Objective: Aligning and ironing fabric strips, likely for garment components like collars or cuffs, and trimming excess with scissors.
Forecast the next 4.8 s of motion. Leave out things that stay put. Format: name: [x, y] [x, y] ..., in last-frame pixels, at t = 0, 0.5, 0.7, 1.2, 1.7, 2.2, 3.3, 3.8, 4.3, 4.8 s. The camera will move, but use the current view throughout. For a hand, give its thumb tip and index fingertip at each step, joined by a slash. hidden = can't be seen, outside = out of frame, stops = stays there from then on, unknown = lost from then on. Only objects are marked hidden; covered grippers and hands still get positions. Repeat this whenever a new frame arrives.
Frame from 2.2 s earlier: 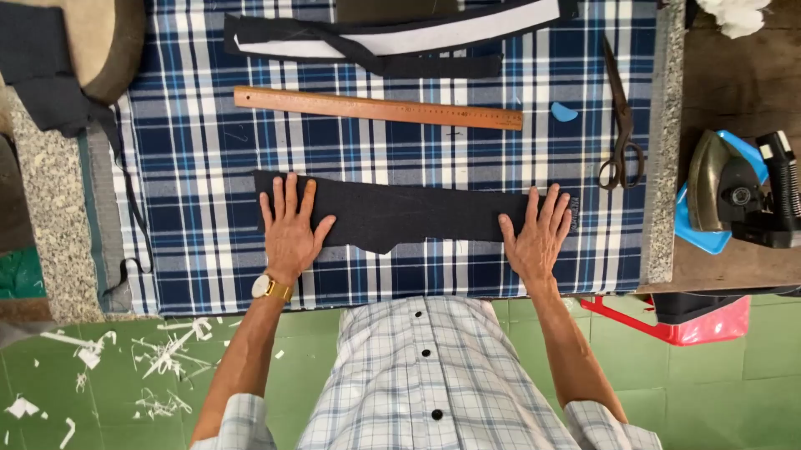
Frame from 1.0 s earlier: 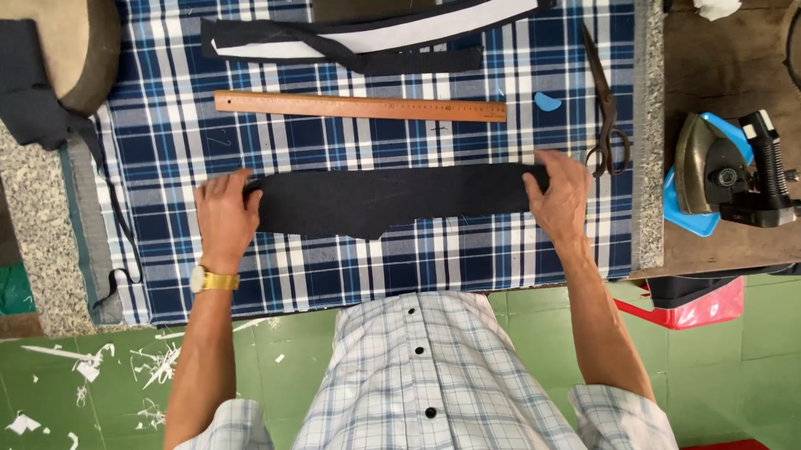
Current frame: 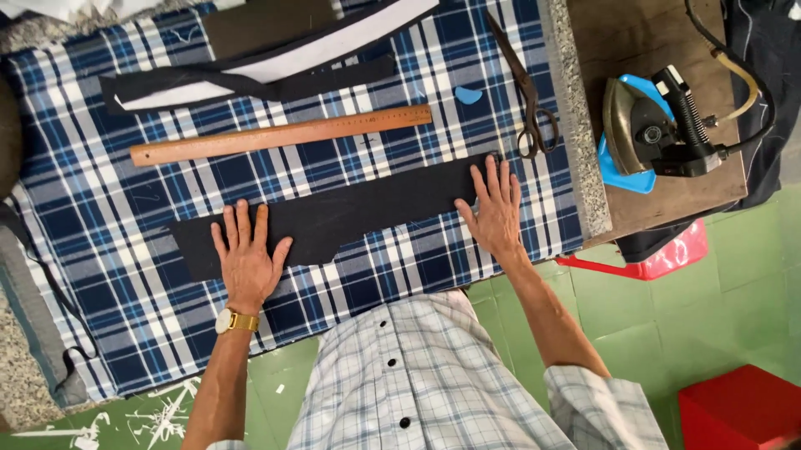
dark strip with round-ended white interfacing: [282, 65] [282, 65] [282, 65] [282, 65] [273, 62] [277, 71] [282, 61] outside [323, 164] [331, 217]
dark strip with pointed white interfacing: hidden hidden hidden hidden hidden [282, 50] outside [224, 14] stops
narrow twisted dark fabric strip: [265, 90] [265, 90] [265, 90] [265, 90] [265, 90] [265, 90] [259, 51] [293, 71] stops
left hand: [290, 239]/[264, 205] [291, 241]/[264, 206] [292, 240]/[266, 206] [279, 233]/[258, 204] [244, 107]/[212, 52] [242, 98]/[237, 66] [179, 23]/[183, 1] [301, 58]/[268, 12] [169, 113]/[193, 69] [234, 235]/[245, 227]
right hand: [455, 201]/[472, 166] [457, 172]/[472, 143] [432, 144]/[438, 120] [317, 66]/[307, 38] [318, 62]/[308, 39] [344, 64]/[338, 60] [339, 42]/[348, 29] outside [408, 165]/[404, 156] [450, 177]/[449, 160]

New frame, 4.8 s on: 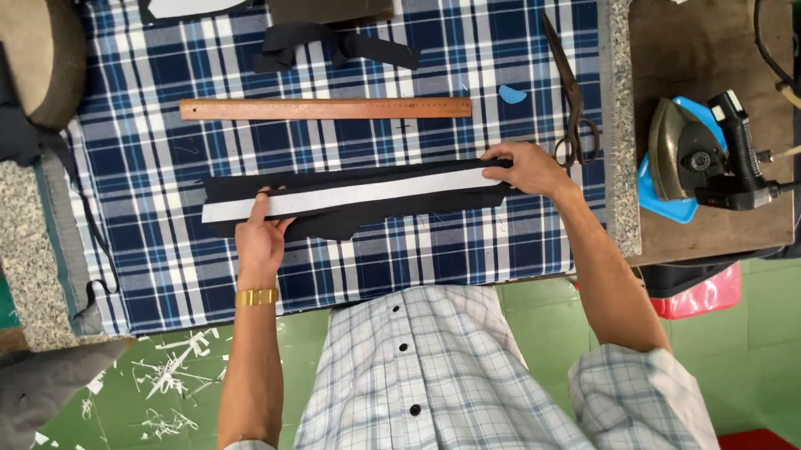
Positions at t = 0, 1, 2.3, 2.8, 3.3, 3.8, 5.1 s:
large tailor's scissors: [572, 98] [572, 98] [540, 253] [518, 240] [525, 233] [575, 77] [574, 84]
left hand: [262, 197]/[273, 192] [245, 206]/[244, 209] [411, 213]/[401, 199] [408, 215]/[402, 199] [409, 212]/[402, 201] [407, 214]/[403, 199] [395, 229]/[385, 202]
right hand: [482, 172]/[483, 156] [524, 176]/[528, 171] [551, 291]/[527, 287] [509, 267]/[515, 258] [511, 267]/[517, 255] [564, 124]/[577, 103] [523, 194]/[523, 192]

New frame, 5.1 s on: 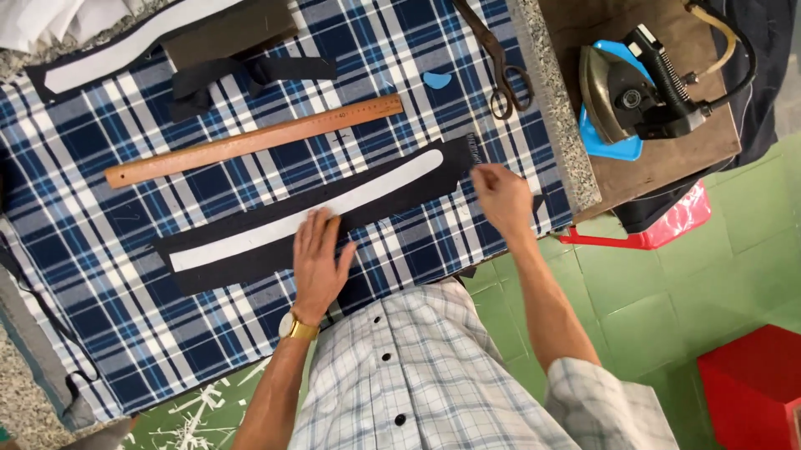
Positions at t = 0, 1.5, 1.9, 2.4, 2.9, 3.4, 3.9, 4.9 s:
blue tailor's chalk: [437, 79] [437, 79] [437, 79] [437, 79] [437, 79] [432, 83] [276, 28] [262, 24]
left hand: [357, 242]/[339, 217] [257, 261]/[225, 248] [269, 261]/[240, 244] [275, 260]/[247, 243] [276, 262]/[250, 243] [275, 262]/[246, 244] [276, 211]/[254, 197] [315, 240]/[288, 215]
right hand: [473, 173]/[473, 170] [452, 164]/[460, 147] [454, 165]/[463, 145] [455, 167]/[463, 147] [455, 166]/[461, 148] [436, 95]/[440, 75] [278, 39]/[281, 26] [378, 215]/[381, 183]

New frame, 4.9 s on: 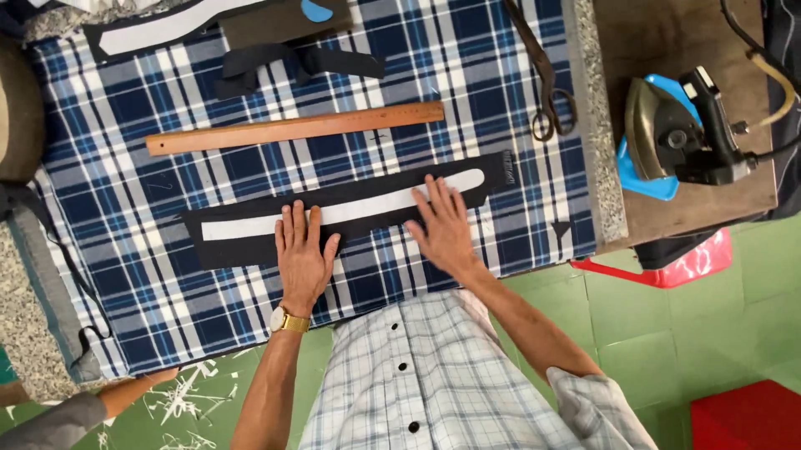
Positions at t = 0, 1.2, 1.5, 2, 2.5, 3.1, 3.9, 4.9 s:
large tailor's scissors: [543, 72] [543, 72] [543, 72] [543, 72] [550, 77] [532, 281] [512, 246] [508, 228]
left hand: [338, 235]/[316, 207] [308, 245]/[279, 217] [377, 234]/[359, 204] [396, 216]/[382, 203] [401, 225]/[383, 202] [399, 229]/[386, 204] stops
right hand: [404, 220]/[412, 189] [458, 210]/[473, 178] [585, 260]/[610, 243] [561, 153]/[568, 130] [553, 124]/[557, 95] [544, 313]/[534, 330] [511, 273]/[506, 265] [502, 251]/[503, 274]

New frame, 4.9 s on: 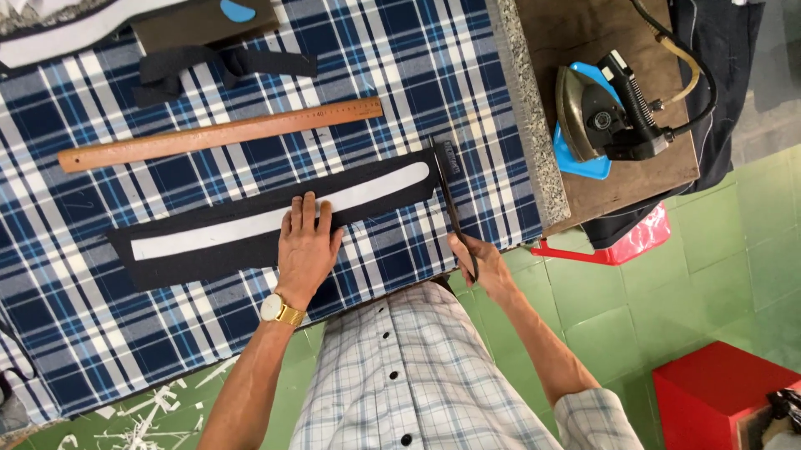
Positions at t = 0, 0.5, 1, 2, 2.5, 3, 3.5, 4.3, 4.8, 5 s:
large tailor's scissors: [452, 215] [504, 273] [591, 217] [505, 158] [485, 163] [479, 167] [467, 172] [434, 188] [414, 194] [402, 197]
small dark scrap with lettering: [451, 157] [451, 157] [501, 172] hidden hidden hidden hidden hidden hidden hidden
left hand: [342, 228]/[326, 205] [354, 228]/[330, 202] [522, 211]/[516, 183] [440, 198]/[447, 200] [428, 192]/[437, 194] [429, 191]/[437, 193] [431, 193]/[438, 195] [432, 206]/[439, 206] [433, 210]/[440, 213] [434, 210]/[442, 216]
right hand: [448, 238]/[453, 261] [499, 312]/[493, 301] [578, 267]/[580, 245] [547, 158]/[528, 151] [525, 164]/[503, 156] [519, 167]/[497, 160] [506, 172]/[494, 169] [467, 186]/[463, 182] [447, 196]/[444, 194] [438, 200]/[436, 195]

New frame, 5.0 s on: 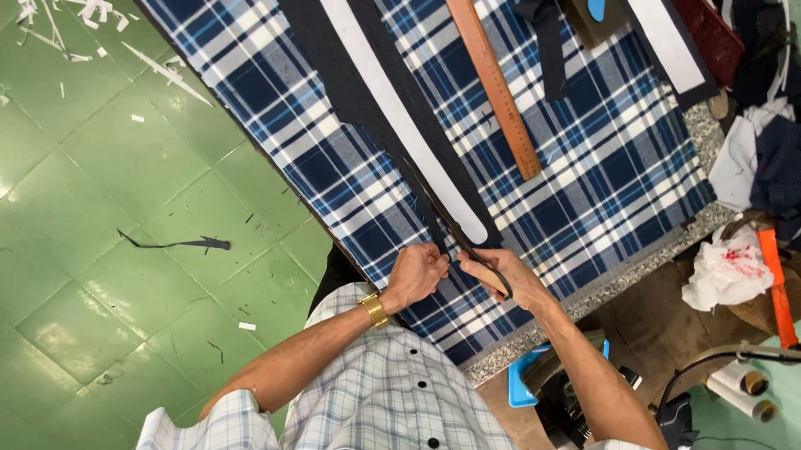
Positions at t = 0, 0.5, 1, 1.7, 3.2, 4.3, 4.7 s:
large tailor's scissors: [448, 222] [436, 204] [426, 188] [404, 161] [340, 66] [303, 5] [360, 50]
long dark fabric offcut: [431, 222] [425, 217] [421, 210] [412, 200] [349, 115] [338, 104] [330, 91]
left hand: [447, 261]/[443, 271] [444, 262]/[441, 270] [445, 260]/[441, 268] [447, 262]/[437, 275] [441, 263]/[434, 277] [440, 263]/[435, 276] [292, 231]/[296, 225]
right hand: [462, 262]/[459, 256] [445, 237]/[444, 237] [436, 220]/[435, 226] [414, 184]/[413, 197] [345, 79]/[346, 121] [305, 9]/[312, 69] [369, 95]/[374, 98]

